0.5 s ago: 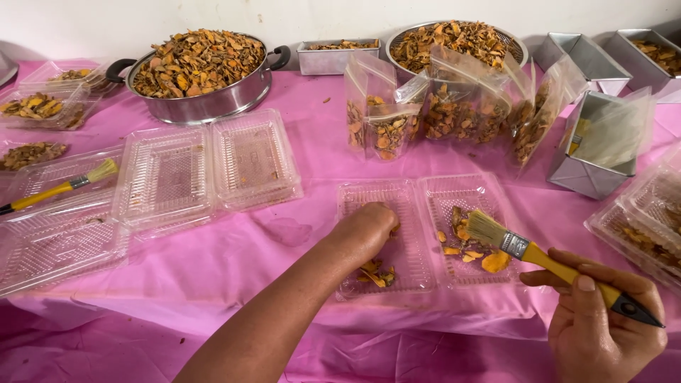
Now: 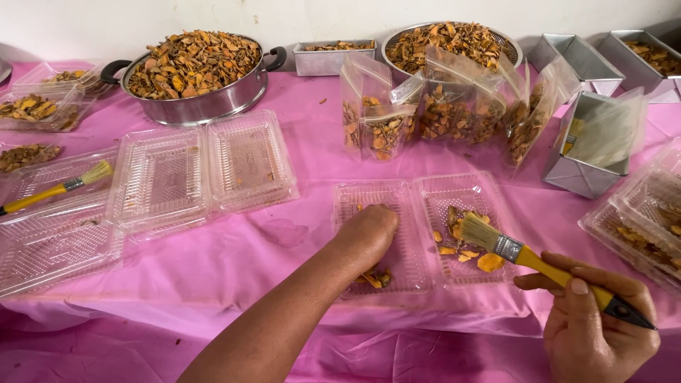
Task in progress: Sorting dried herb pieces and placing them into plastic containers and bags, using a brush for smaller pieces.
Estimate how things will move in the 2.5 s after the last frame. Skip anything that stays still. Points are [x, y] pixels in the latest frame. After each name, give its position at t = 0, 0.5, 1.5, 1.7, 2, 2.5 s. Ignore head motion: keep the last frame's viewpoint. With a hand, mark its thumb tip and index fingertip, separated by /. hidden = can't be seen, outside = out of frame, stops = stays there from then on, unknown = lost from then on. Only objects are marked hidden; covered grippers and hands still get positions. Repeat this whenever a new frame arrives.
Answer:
yellow-handled paintbrush: [547, 270] [475, 271] [524, 258] [444, 260] [430, 256] [431, 255]
left hand: [368, 238]/[383, 242] [401, 232]/[408, 226] [348, 244]/[352, 243] [337, 235]/[357, 236] [348, 258]/[354, 266] [353, 268]/[359, 271]
right hand: [580, 279]/[577, 272] [506, 282]/[498, 269] [549, 273]/[549, 266] [438, 293]/[432, 274] [426, 287]/[416, 273] [426, 289]/[417, 270]

